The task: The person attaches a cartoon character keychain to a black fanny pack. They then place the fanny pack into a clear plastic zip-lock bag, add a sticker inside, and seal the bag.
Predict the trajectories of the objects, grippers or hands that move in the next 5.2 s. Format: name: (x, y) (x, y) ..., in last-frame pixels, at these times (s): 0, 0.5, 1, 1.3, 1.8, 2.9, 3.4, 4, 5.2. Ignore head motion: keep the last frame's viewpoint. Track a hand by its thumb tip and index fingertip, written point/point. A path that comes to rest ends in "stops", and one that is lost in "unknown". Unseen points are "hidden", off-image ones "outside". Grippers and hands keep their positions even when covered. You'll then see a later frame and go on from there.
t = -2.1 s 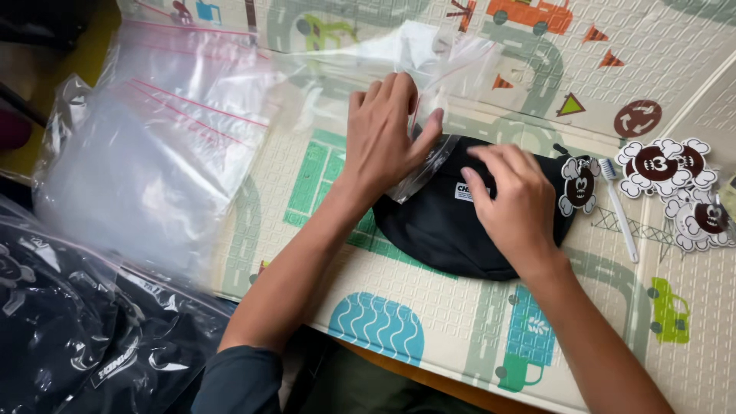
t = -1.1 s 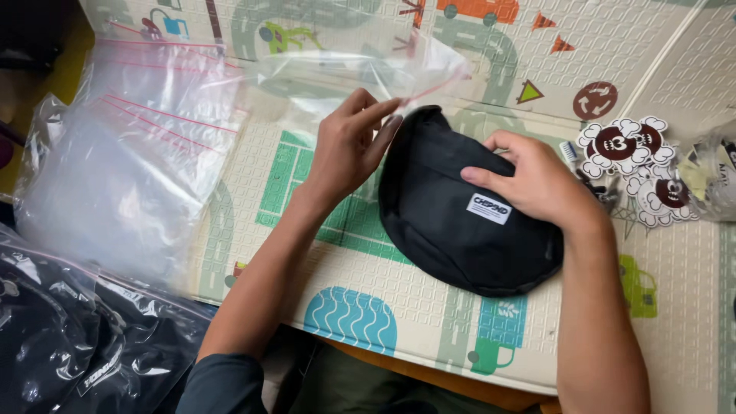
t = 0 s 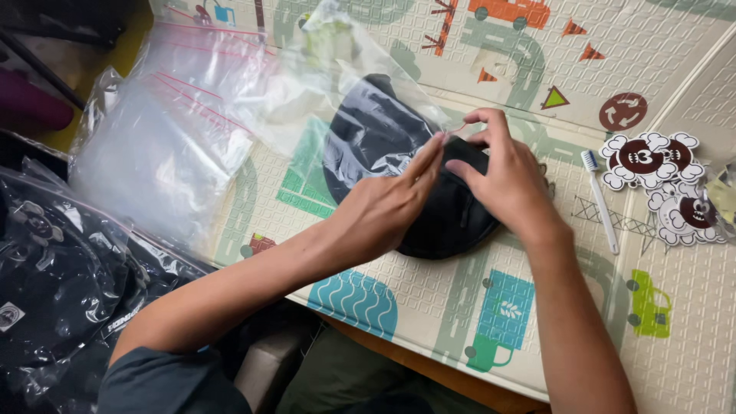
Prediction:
black fanny pack: (414, 173) (391, 171) (387, 160) (379, 148) (388, 146) (375, 159) (380, 156) stops
clear zip-lock bag: (345, 115) (353, 153) (349, 148) (364, 143) (387, 145) (389, 165) stops
clear plastic jar of stickers: (723, 198) (723, 198) (723, 198) (723, 198) (723, 198) (723, 198) outside (563, 155) (555, 167)
left hand: (395, 199)/(438, 152) (417, 215)/(461, 147) (429, 189)/(458, 112) (440, 181)/(482, 96) (489, 192)/(530, 118) (479, 188)/(491, 129) (498, 199)/(504, 140) (503, 200)/(540, 158) (513, 192)/(532, 167)
right hand: (453, 169)/(471, 124) (460, 153)/(473, 103) (478, 155)/(482, 130) (455, 154)/(465, 152) (476, 153)/(469, 147) (488, 173)/(476, 185) (712, 196)/(730, 184) (529, 203)/(532, 177) (586, 171)/(579, 134)

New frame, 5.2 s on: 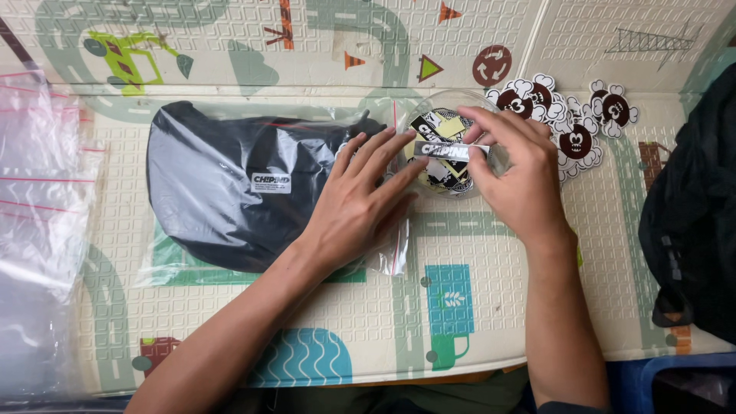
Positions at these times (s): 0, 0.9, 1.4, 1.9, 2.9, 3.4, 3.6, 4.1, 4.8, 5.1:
clear plastic jar of stickers: (449, 144) (449, 144) (449, 144) (449, 144) (449, 144) (529, 102) (570, 95) (575, 104) stops
black rectangular logo sticker: (449, 151) (434, 173) (408, 130) (411, 136) (399, 140) (405, 142) (413, 149) (443, 143) (423, 168) (427, 168)
small white round-emblem sticker: hidden hidden hidden hidden (377, 151) (397, 150) (405, 153) (438, 146) (409, 162) (402, 164)
left hand: (416, 191)/(426, 161) (417, 187)/(410, 167) (375, 151)/(373, 153) (380, 153)/(376, 156) (383, 157)/(379, 153) (385, 157)/(380, 162) (395, 161)/(392, 158) (413, 185)/(376, 189) (390, 209)/(381, 210) (384, 195)/(381, 209)
right hand: (476, 145)/(459, 111) (461, 151)/(469, 100) (443, 131)/(441, 125) (441, 140)/(442, 129) (458, 115)/(466, 82) (575, 108)/(578, 90) (614, 82)/(670, 37) (446, 154)/(455, 157) (433, 164)/(434, 176) (437, 164)/(439, 176)

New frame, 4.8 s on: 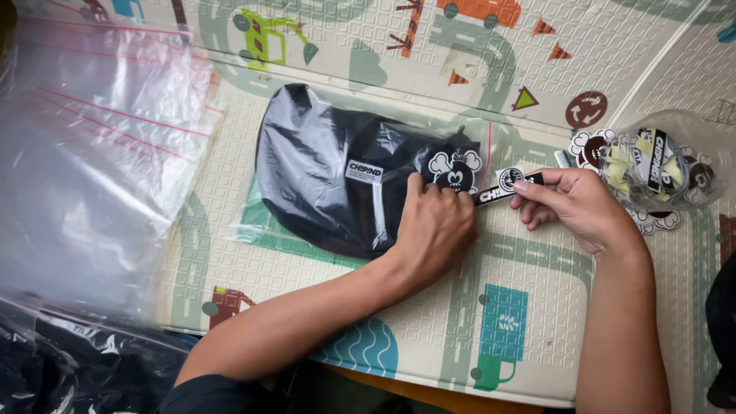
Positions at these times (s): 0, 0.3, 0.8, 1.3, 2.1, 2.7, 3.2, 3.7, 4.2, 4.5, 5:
clear zip-lock bag: (368, 184) (365, 181) (343, 181) (368, 177) stops
small white round-emblem sticker: (512, 179) (505, 180) (382, 184) (377, 194) stops
left hand: (463, 222)/(455, 220) (466, 206)/(460, 219) (474, 187)/(462, 195) (469, 180)/(465, 127) (466, 193)/(472, 140) (468, 194)/(479, 143) (475, 196)/(487, 160) (474, 195)/(486, 161) stops
right hand: (516, 188)/(513, 201) (518, 190)/(517, 202) (477, 180)/(478, 190) (490, 165)/(485, 161) (514, 148)/(506, 140) (484, 129)/(480, 128) (487, 130)/(479, 132) (483, 142)/(483, 141) (484, 140)/(482, 139) (487, 127)/(483, 131) (489, 131)/(487, 139)

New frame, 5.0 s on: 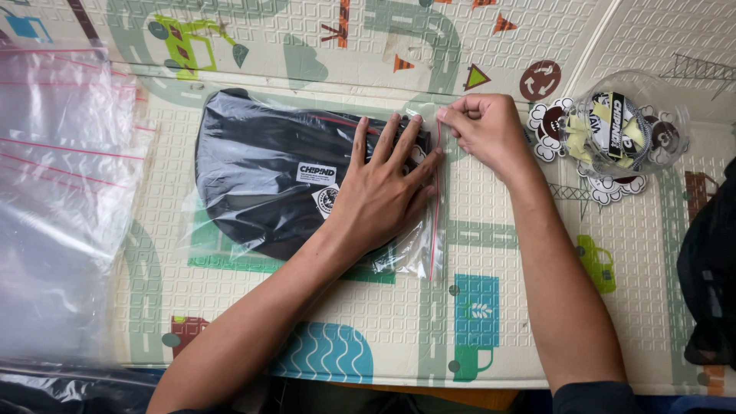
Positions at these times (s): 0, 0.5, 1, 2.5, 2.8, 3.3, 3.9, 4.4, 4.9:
right hand: (443, 115)/(442, 123) (443, 120)/(441, 128) (442, 125)/(444, 130) (443, 119)/(443, 126) (448, 127)/(450, 136) (440, 131)/(447, 140) (440, 127)/(442, 136) (450, 142)/(448, 146) (445, 141)/(448, 147)

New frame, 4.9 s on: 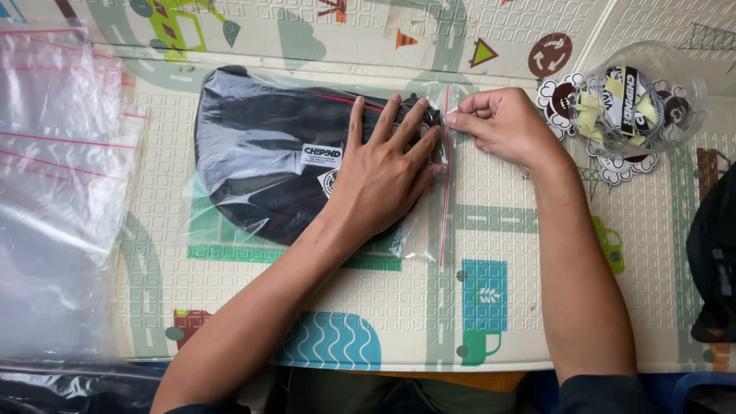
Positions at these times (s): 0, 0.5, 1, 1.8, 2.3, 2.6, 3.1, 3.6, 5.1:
left hand: (440, 166)/(438, 133) (441, 166)/(440, 133) (439, 168)/(439, 132) (448, 69)/(428, 77) (451, 66)/(432, 76) (452, 69)/(436, 76) (453, 70)/(436, 76) (452, 69)/(436, 77) (451, 60)/(429, 65)
right hand: (449, 121)/(452, 127) (452, 110)/(454, 122) (450, 110)/(454, 122) (443, 105)/(443, 108) (443, 103)/(444, 103) (443, 105)/(444, 104) (443, 103)/(445, 104) (443, 103)/(447, 105) (446, 90)/(447, 98)

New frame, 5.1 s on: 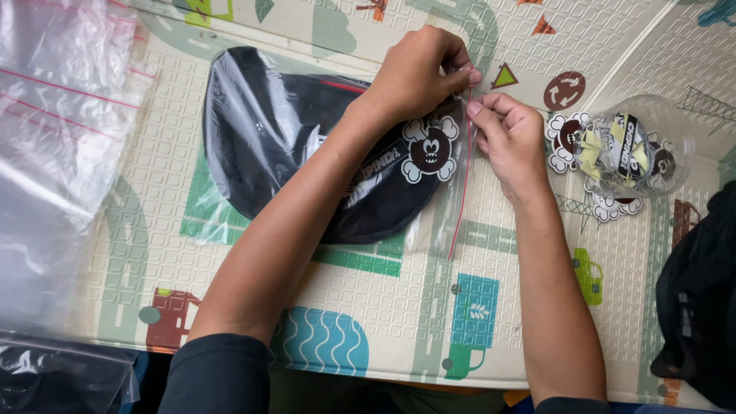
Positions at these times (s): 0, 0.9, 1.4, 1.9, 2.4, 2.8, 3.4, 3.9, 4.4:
clear zip-lock bag: (336, 156) (337, 156) (339, 157) (327, 149) (333, 153) (357, 164) (387, 195) (392, 185) (389, 182)
left hand: (478, 77)/(455, 78) (477, 81)/(460, 81) (483, 80)/(463, 79) (472, 45)/(453, 49) (483, 54)/(462, 58) (508, 84)/(489, 89) (585, 77)/(565, 80) (409, 204)/(414, 121) (409, 209)/(409, 126)
right hand: (469, 105)/(468, 113) (468, 105)/(472, 117) (477, 100)/(475, 112) (462, 113)/(462, 126) (462, 180)/(461, 183) (474, 239)/(477, 242) (527, 253)/(514, 247) (444, 178)/(425, 106) (436, 181)/(418, 119)

